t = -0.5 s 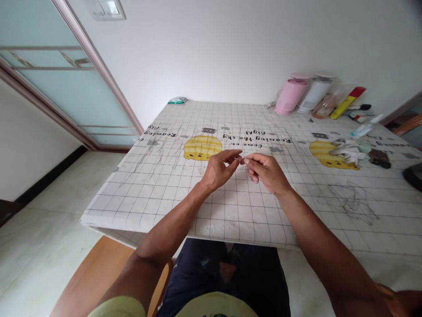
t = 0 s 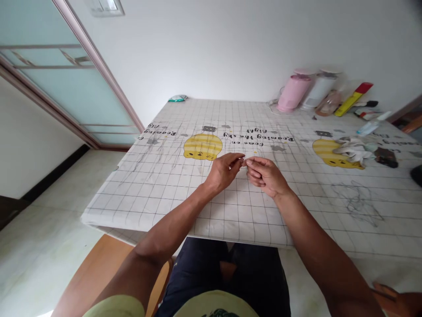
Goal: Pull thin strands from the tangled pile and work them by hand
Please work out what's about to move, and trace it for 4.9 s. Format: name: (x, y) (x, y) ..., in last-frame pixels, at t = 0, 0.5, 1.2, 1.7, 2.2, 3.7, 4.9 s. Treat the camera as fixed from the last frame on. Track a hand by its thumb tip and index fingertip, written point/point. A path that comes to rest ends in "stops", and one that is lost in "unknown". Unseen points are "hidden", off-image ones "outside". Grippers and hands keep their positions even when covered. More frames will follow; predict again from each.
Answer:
thin dark strand: (245, 159) (243, 162) (246, 160) (241, 166) (240, 169) (241, 164) (232, 162)
left hand: (242, 160)/(246, 158) (237, 166)/(237, 175) (243, 163)/(246, 164) (242, 161)/(240, 167) (237, 163)/(234, 170) (239, 158)/(233, 165) (214, 161)/(220, 171)
right hand: (246, 161)/(245, 167) (247, 163)/(246, 171) (251, 162)/(247, 166) (246, 172)/(240, 173) (245, 176)/(242, 178) (243, 170)/(242, 173) (249, 161)/(250, 166)

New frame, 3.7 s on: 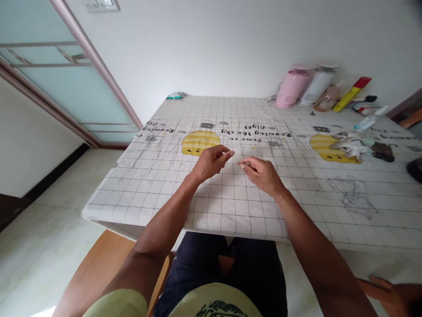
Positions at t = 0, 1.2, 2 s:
thin dark strand: (237, 159) (228, 157) (177, 183)
left hand: (235, 153)/(229, 160) (209, 155)/(216, 166) (184, 200)/(189, 206)
right hand: (239, 165)/(238, 168) (244, 156)/(246, 161) (171, 168)/(178, 173)

